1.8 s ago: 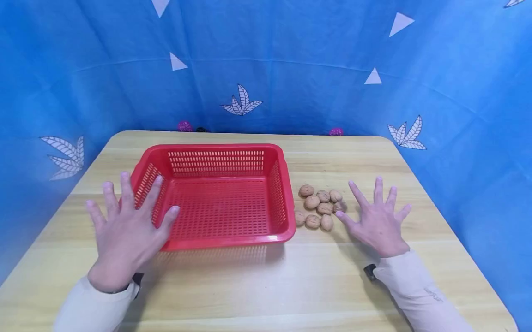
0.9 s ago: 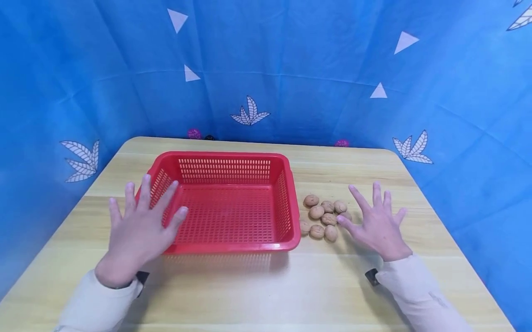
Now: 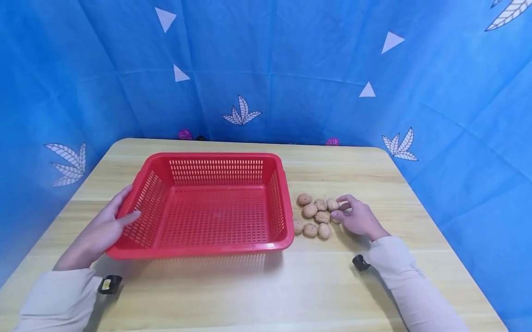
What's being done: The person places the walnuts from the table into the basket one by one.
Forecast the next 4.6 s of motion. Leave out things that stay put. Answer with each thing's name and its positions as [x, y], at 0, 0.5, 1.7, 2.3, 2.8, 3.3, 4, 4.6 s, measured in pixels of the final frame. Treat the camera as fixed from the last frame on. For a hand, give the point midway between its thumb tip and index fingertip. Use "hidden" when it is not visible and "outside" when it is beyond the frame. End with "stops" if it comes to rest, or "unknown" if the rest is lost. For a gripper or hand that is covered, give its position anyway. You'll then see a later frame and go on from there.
brown walnut: [337, 217] [339, 217] [333, 189] [322, 180] [308, 176] [292, 174] [270, 172] [250, 171]
right hand: [332, 207] [335, 211] [328, 185] [316, 177] [302, 174] [285, 171] [262, 170] [241, 171]

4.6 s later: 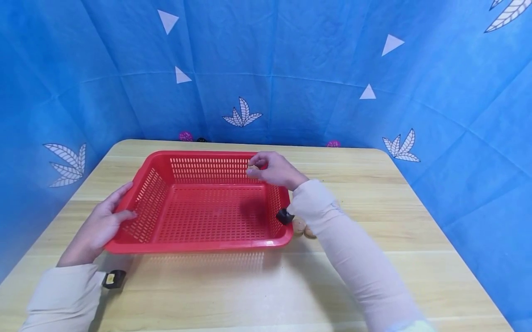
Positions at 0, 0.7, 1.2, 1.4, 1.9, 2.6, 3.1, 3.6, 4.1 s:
brown walnut: [253, 171] [241, 193] [244, 200] [245, 202] [249, 208] [248, 201] stops
right hand: [243, 170] [233, 196] [240, 208] [240, 211] [238, 209] [251, 173] [296, 169] [320, 179] [328, 194]

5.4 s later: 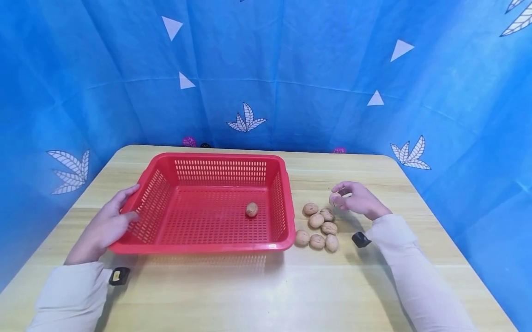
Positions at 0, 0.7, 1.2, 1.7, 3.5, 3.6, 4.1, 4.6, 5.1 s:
light brown walnut: [335, 199] [323, 186] [304, 176] [287, 173] [242, 185] [241, 186] [242, 197] [244, 203] [244, 205]
right hand: [330, 197] [317, 183] [297, 173] [279, 170] [233, 185] [233, 187] [232, 198] [231, 208] [230, 206]

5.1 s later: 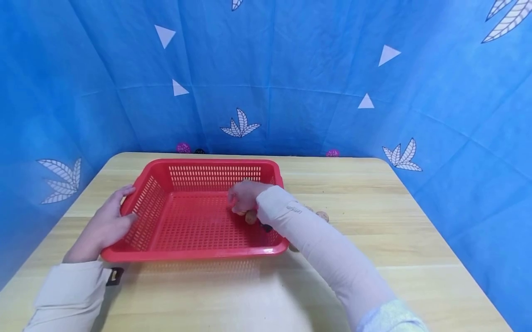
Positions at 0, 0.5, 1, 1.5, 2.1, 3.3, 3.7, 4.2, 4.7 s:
light brown walnut: [327, 245] [327, 245] [327, 245] [327, 245] [327, 245] [329, 244] [332, 240] [334, 229] [328, 213]
right hand: [225, 211] [223, 193] [249, 180] [303, 181] [334, 213] [328, 237] [331, 233] [335, 223] [327, 208]

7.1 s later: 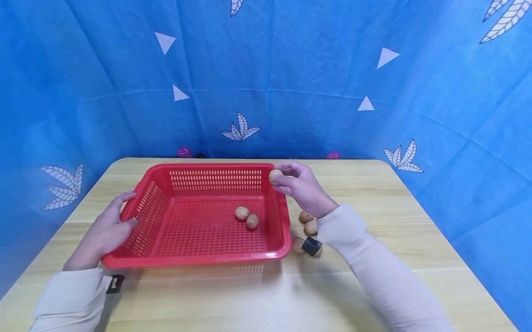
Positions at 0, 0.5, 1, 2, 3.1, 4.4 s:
light brown walnut: [275, 177] [260, 174] [245, 173] [223, 193] [224, 224] [227, 226]
right hand: [270, 172] [253, 169] [238, 169] [214, 192] [214, 231] [252, 173]

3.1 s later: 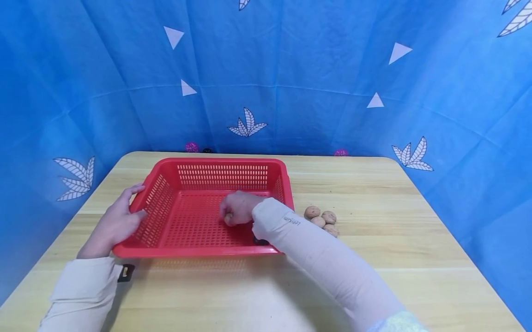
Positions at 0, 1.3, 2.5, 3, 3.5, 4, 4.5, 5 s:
light brown walnut: [329, 218] hidden [329, 216] [330, 215] [326, 202] [318, 191] [303, 183] [286, 179]
right hand: [219, 225] [258, 169] [326, 215] [326, 212] [322, 200] [315, 190] [298, 181] [281, 176]

